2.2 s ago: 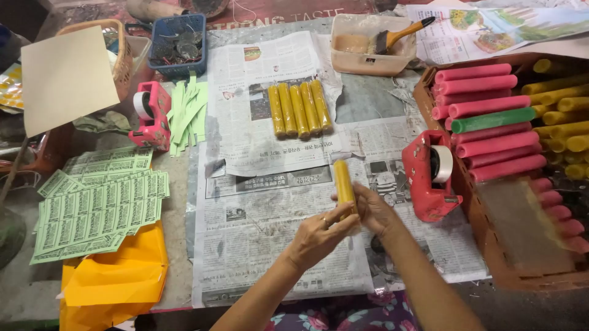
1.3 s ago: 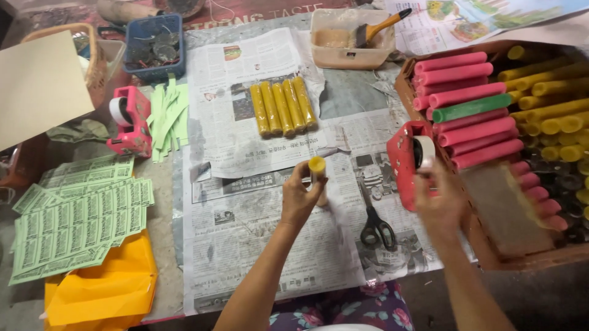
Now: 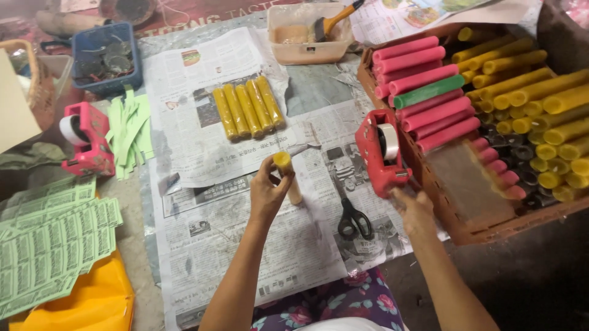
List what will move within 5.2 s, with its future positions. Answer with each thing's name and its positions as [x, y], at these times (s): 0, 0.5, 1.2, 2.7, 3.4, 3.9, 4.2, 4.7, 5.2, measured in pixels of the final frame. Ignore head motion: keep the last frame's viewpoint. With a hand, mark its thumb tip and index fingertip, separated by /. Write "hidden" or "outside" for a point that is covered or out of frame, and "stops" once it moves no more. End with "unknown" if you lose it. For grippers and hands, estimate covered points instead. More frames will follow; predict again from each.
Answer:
yellow candle wrapped in clear plastic: [288, 177] [288, 178] [287, 179] [292, 184] [289, 179] [291, 178] [292, 178] [290, 178] [300, 181]
left hand: [295, 173]/[281, 156] [296, 170]/[286, 155] [296, 168]/[288, 150] [305, 187]/[294, 170] [297, 175]/[283, 165] [301, 174]/[284, 153] [308, 172]/[291, 152] [301, 163]/[290, 151] [319, 179]/[311, 161]
right hand: [389, 188]/[402, 190] [339, 179]/[346, 150] [297, 153]/[301, 125] [379, 148]/[379, 134] [408, 184]/[425, 165] [390, 207]/[411, 200] [340, 176]/[342, 151] [306, 148]/[305, 126] [301, 166]/[317, 123]

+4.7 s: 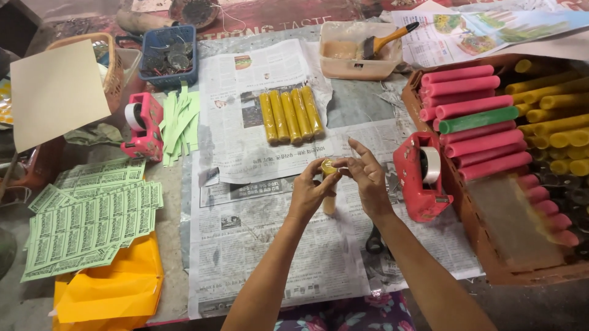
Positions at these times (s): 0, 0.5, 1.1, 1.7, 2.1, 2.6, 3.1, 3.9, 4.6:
yellow candle wrapped in clear plastic: [329, 186] [338, 191] [340, 198] [250, 110] [260, 115] stops
yellow candle: outside outside outside outside outside outside [489, 178] [304, 224] [303, 225]
clear plastic wrapping sheet: hidden hidden hidden hidden hidden hidden hidden [508, 216] [533, 194]
left hand: [340, 174]/[330, 160] [356, 191]/[350, 173] [348, 213]/[339, 190] [258, 126]/[251, 136] [256, 145]/[259, 132] [253, 206]/[247, 192] [259, 227]/[254, 211] [304, 235]/[304, 215] [300, 235]/[291, 209]
right hand: [349, 159]/[350, 138] [339, 176]/[360, 136] [335, 184]/[332, 169] [434, 227]/[427, 211] [588, 239]/[587, 225] outside unknown

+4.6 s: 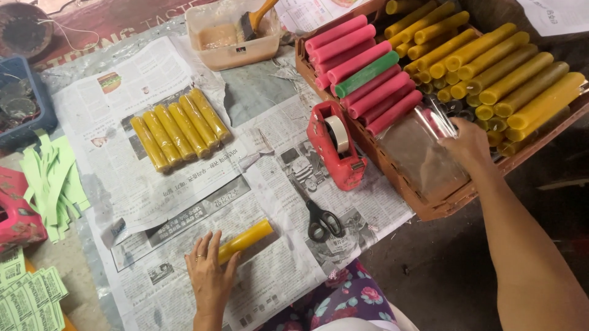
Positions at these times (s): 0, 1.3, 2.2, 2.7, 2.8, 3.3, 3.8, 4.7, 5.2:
yellow candle: [237, 244] [240, 246] [224, 258] [216, 263] [217, 264] [248, 224] [246, 201] [215, 256] [224, 250]
clear plastic wrapping sheet: [431, 129] [438, 101] [232, 184] [212, 217] [208, 219] [233, 229] [227, 238] [231, 239] [242, 235]
left hand: [239, 255]/[219, 232] [244, 256]/[226, 234] [242, 212]/[232, 205] [203, 224]/[202, 227] [206, 227]/[205, 231] [242, 243]/[244, 246] [234, 245]/[237, 248] [238, 254]/[243, 260] [237, 251]/[241, 256]
right hand: [439, 143]/[451, 119] [447, 115]/[448, 98] [248, 178]/[236, 161] [255, 253]/[238, 242] [252, 252]/[232, 242] [288, 221]/[272, 200] [280, 200]/[270, 178] [253, 245]/[237, 232] [252, 238]/[242, 229]

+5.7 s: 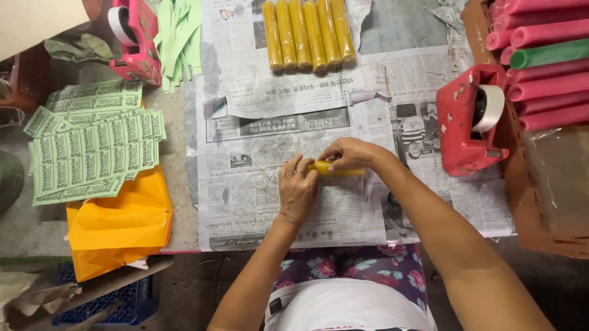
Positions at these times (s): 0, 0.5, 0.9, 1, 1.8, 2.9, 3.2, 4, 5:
yellow candle: [327, 168] [329, 164] [323, 164] [327, 163] [332, 165] [325, 165] [318, 164] [314, 164] [311, 167]
clear plastic wrapping sheet: [329, 165] [329, 161] [325, 162] [329, 162] [330, 165] [327, 163] [323, 161] [322, 162] [315, 163]
left hand: [316, 172]/[314, 180] [314, 168]/[313, 169] [311, 170]/[312, 162] [317, 171]/[318, 163] [320, 168]/[319, 161] [314, 166]/[317, 160] [315, 162]/[318, 157] [314, 162]/[318, 157] [315, 153]/[316, 145]
right hand: [329, 173]/[319, 162] [340, 177]/[338, 160] [342, 174]/[339, 161] [343, 172]/[339, 159] [493, 148]/[511, 122] [397, 192]/[421, 168] [331, 170]/[343, 140] [329, 168]/[344, 131] [328, 173]/[323, 154]

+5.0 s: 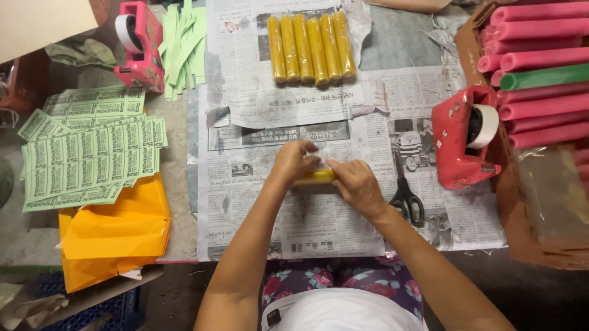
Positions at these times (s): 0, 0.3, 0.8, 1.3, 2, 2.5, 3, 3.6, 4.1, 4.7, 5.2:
yellow candle: [318, 176] [318, 176] [322, 177] [338, 171] [333, 165] [335, 161] [337, 161] [336, 160] [328, 160] [326, 161] [334, 156]
clear plastic wrapping sheet: [318, 172] [320, 171] [324, 172] [338, 170] [333, 165] [337, 161] [339, 160] [338, 160] [330, 160] [326, 161] [334, 156]
left hand: [317, 162]/[319, 154] [326, 163]/[318, 148] [322, 169]/[323, 162] [328, 180]/[334, 145] [325, 177]/[330, 158] [327, 167]/[329, 160] [328, 169]/[331, 161] [327, 168]/[329, 159] [324, 172]/[330, 162] [322, 177]/[331, 167] [315, 180]/[328, 157]
right hand: [331, 182]/[327, 163] [333, 183]/[329, 163] [332, 182]/[329, 157] [341, 178]/[342, 150] [335, 173]/[334, 156] [501, 154]/[519, 137] [492, 161]/[511, 136] [478, 183]/[493, 175] [399, 189]/[417, 168] [335, 158]/[357, 139] [338, 162]/[362, 133]

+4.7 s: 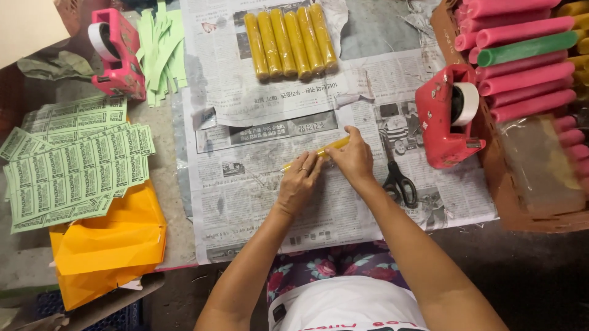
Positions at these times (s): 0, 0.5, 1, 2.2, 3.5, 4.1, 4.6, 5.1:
yellow candle: [318, 154] [325, 148] [326, 148] [338, 133] [333, 129] [333, 126] [337, 136] [350, 131]
clear plastic wrapping sheet: [318, 154] [325, 148] [326, 148] [338, 133] [333, 129] [333, 126] [337, 136] [350, 131]
left hand: [315, 170]/[323, 160] [309, 174]/[320, 150] [325, 153]/[322, 142] [344, 144]/[332, 123] [343, 124]/[331, 103] [348, 119]/[333, 96] [352, 125]/[349, 101] [364, 140]/[351, 102]
right hand: [326, 150]/[346, 129] [329, 154]/[350, 123] [341, 161]/[360, 136] [475, 135]/[498, 115] [387, 131]/[396, 100] [353, 96]/[354, 71] [344, 113]/[363, 71] [348, 115]/[361, 76]

